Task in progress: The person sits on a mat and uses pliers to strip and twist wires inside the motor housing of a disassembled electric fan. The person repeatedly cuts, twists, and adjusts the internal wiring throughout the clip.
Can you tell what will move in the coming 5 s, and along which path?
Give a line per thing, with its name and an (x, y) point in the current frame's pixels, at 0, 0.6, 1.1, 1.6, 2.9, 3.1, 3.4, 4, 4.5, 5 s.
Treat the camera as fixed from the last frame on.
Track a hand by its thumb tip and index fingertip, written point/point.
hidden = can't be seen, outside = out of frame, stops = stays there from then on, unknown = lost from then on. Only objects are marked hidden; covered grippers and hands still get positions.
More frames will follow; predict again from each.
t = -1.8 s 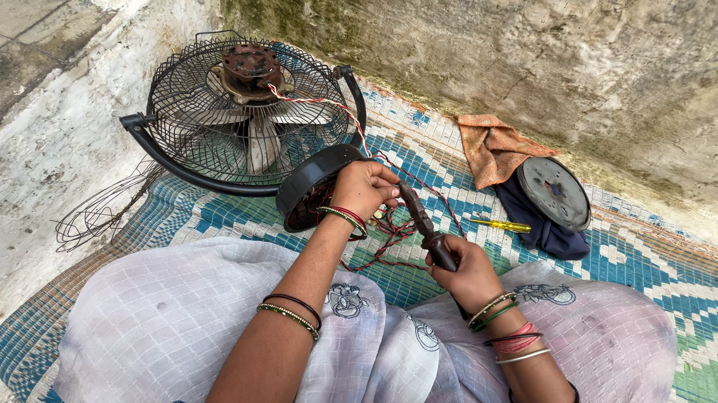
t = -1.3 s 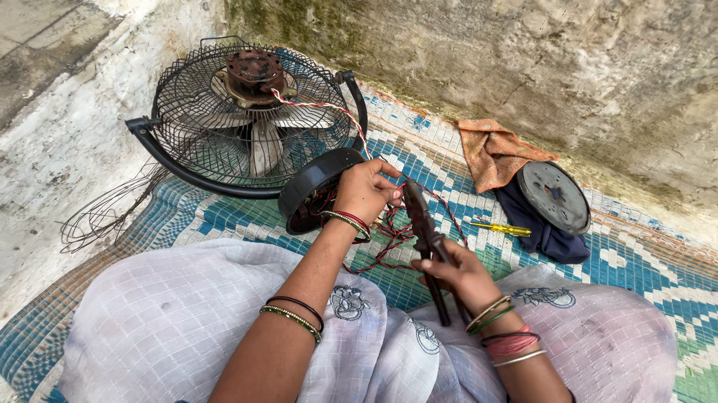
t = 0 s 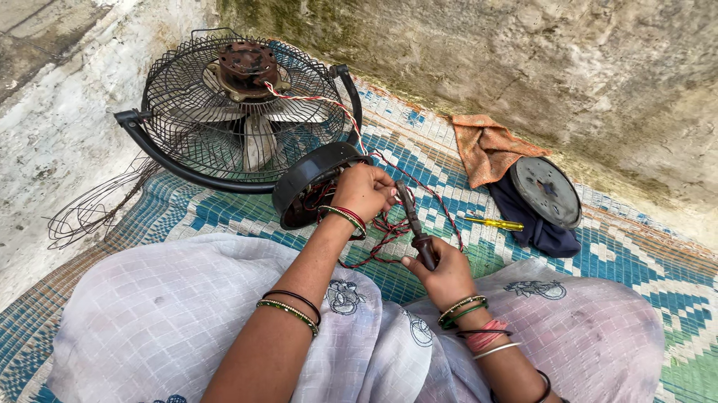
dark-handled pliers: (418, 235) (420, 234) (421, 233) (423, 234) (441, 223) (514, 207) (440, 227) (422, 232) stops
red and black twisted wire: (389, 226) (389, 224) (387, 227) (389, 226) (393, 221) (405, 216) (399, 215) (390, 223) stops
left hand: (396, 190)/(397, 189) (393, 182)/(395, 182) (392, 181)/(394, 181) (393, 183)/(395, 183) (391, 189)/(392, 186) (394, 183)/(396, 184) stops
right hand: (406, 261)/(418, 258) (413, 263)/(415, 257) (421, 257)/(418, 253) (418, 263)/(415, 253) (445, 244)/(448, 235) (491, 234)/(497, 230) (430, 261)/(428, 242) (418, 268)/(424, 258) stops

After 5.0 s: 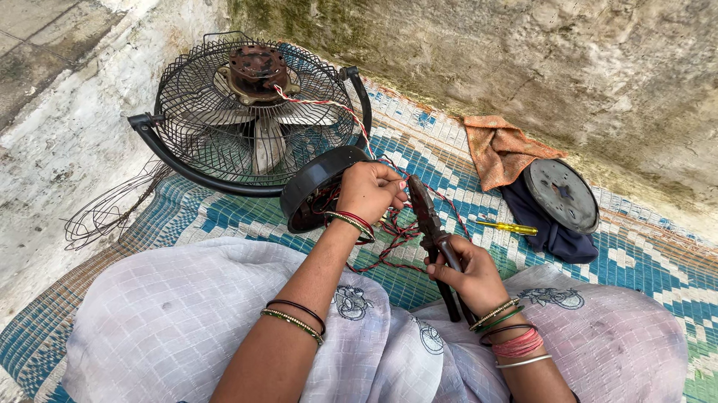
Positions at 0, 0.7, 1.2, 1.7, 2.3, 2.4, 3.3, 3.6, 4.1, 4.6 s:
dark-handled pliers: (433, 237) (534, 229) (448, 230) (421, 235) (425, 233) (425, 233) (503, 220) (459, 227) (443, 238) (440, 225)
red and black twisted wire: (399, 228) (417, 224) (404, 222) (396, 229) (398, 227) (398, 228) (406, 221) (405, 221) (406, 221) (409, 217)
right hand: (429, 271)/(434, 264) (494, 234)/(499, 233) (432, 254)/(443, 252) (425, 269)/(421, 252) (429, 265)/(426, 250) (429, 266)/(428, 251) (486, 240)/(489, 235) (444, 254)/(447, 243) (437, 247)/(449, 239) (421, 184)/(426, 176)

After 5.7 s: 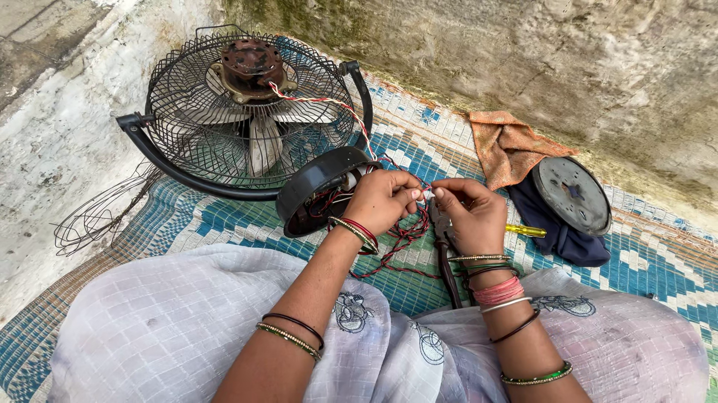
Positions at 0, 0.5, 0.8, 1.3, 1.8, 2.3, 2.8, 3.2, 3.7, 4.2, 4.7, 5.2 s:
left hand: (417, 193)/(421, 195) (421, 204)/(422, 202) (422, 199)/(427, 201) (423, 195)/(429, 196) (424, 196)/(431, 196) (426, 193)/(429, 191) (429, 194)/(425, 190) (428, 199)/(425, 195) (430, 198)/(427, 193) (427, 199)/(423, 193) stops
right hand: (436, 194)/(437, 188) (436, 201)/(439, 198) (475, 191)/(474, 195) (435, 196)/(435, 190) (440, 195)/(439, 193) (437, 195)/(437, 191) (432, 198)/(435, 196) (430, 199)/(434, 197) (436, 196)/(438, 194) (436, 200)/(438, 182) (433, 207)/(434, 195) (435, 206)/(441, 199)

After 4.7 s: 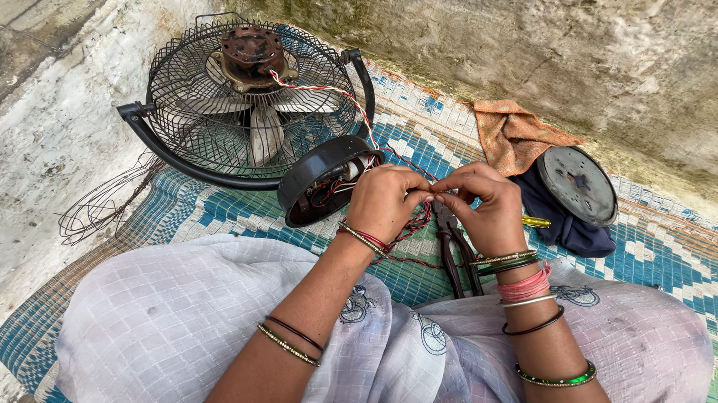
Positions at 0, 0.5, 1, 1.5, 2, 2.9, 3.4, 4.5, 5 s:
red and black twisted wire: (417, 221) (416, 221) (416, 222) (415, 222) (414, 228) (415, 224) (414, 228) (408, 235) (417, 227)
left hand: (432, 197)/(428, 191) (430, 194)/(427, 187) (428, 183)/(426, 177) (431, 192)/(433, 177) (429, 198)/(425, 190) (431, 197)/(430, 188) (432, 199)/(433, 192) (426, 192)/(425, 199) (430, 194)/(427, 193)
right hand: (437, 198)/(438, 186) (439, 197)/(446, 190) (439, 194)/(442, 187) (438, 191)/(442, 184) (436, 199)/(440, 193) (437, 199)/(441, 196) (438, 192)/(434, 194) (433, 200)/(439, 197) (437, 197)/(434, 200)

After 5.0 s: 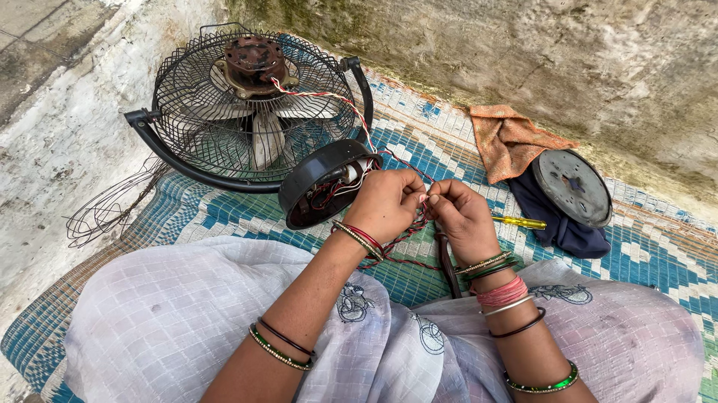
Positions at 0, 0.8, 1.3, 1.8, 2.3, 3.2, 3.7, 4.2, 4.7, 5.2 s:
left hand: (425, 195)/(422, 194) (424, 202)/(417, 197) (418, 205)/(412, 201) (420, 194)/(412, 201) (415, 195)/(413, 197) (421, 191)/(412, 200) (432, 192)/(421, 201) (425, 202)/(420, 199) (424, 211)/(419, 208) (421, 194)/(423, 206)
right hand: (432, 197)/(428, 201) (428, 203)/(431, 198) (425, 207)/(429, 199) (425, 200)/(429, 197) (434, 201)/(432, 181) (427, 198)/(428, 198) (440, 200)/(445, 197) (433, 208)/(438, 203) (429, 211)/(435, 205) (431, 202)/(434, 199)

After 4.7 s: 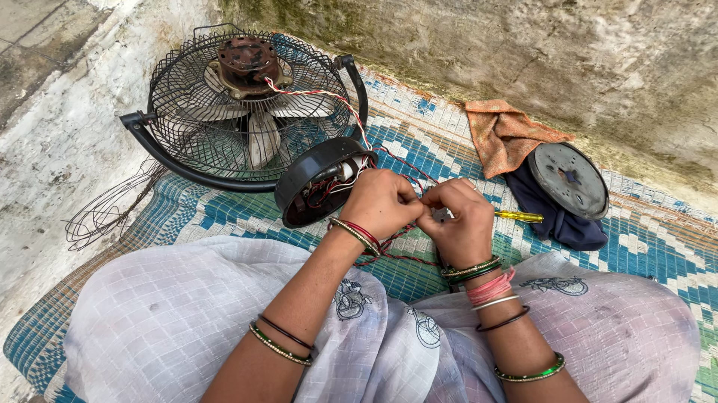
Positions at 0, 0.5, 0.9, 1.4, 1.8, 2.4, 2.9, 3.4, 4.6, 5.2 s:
dark-handled pliers: (441, 240) (441, 240) (441, 240) (443, 231) (447, 203) (425, 210) (422, 210) (416, 212) (416, 219) (436, 216)
left hand: (418, 207)/(414, 204) (416, 191)/(418, 203) (407, 184)/(412, 193) (415, 185)/(411, 190) (414, 194)/(412, 185) (404, 177)/(409, 173) (404, 174)/(407, 169) (402, 176)/(405, 172) (403, 182)/(399, 184) (403, 187)/(400, 188)
right hand: (423, 207)/(428, 201) (425, 198)/(429, 195) (457, 196)/(452, 201) (436, 245)/(452, 245) (455, 226)/(449, 218) (447, 237)/(447, 235) (440, 240)/(424, 209) (438, 243)/(422, 215) (435, 252)/(423, 229) (442, 238)/(441, 231)

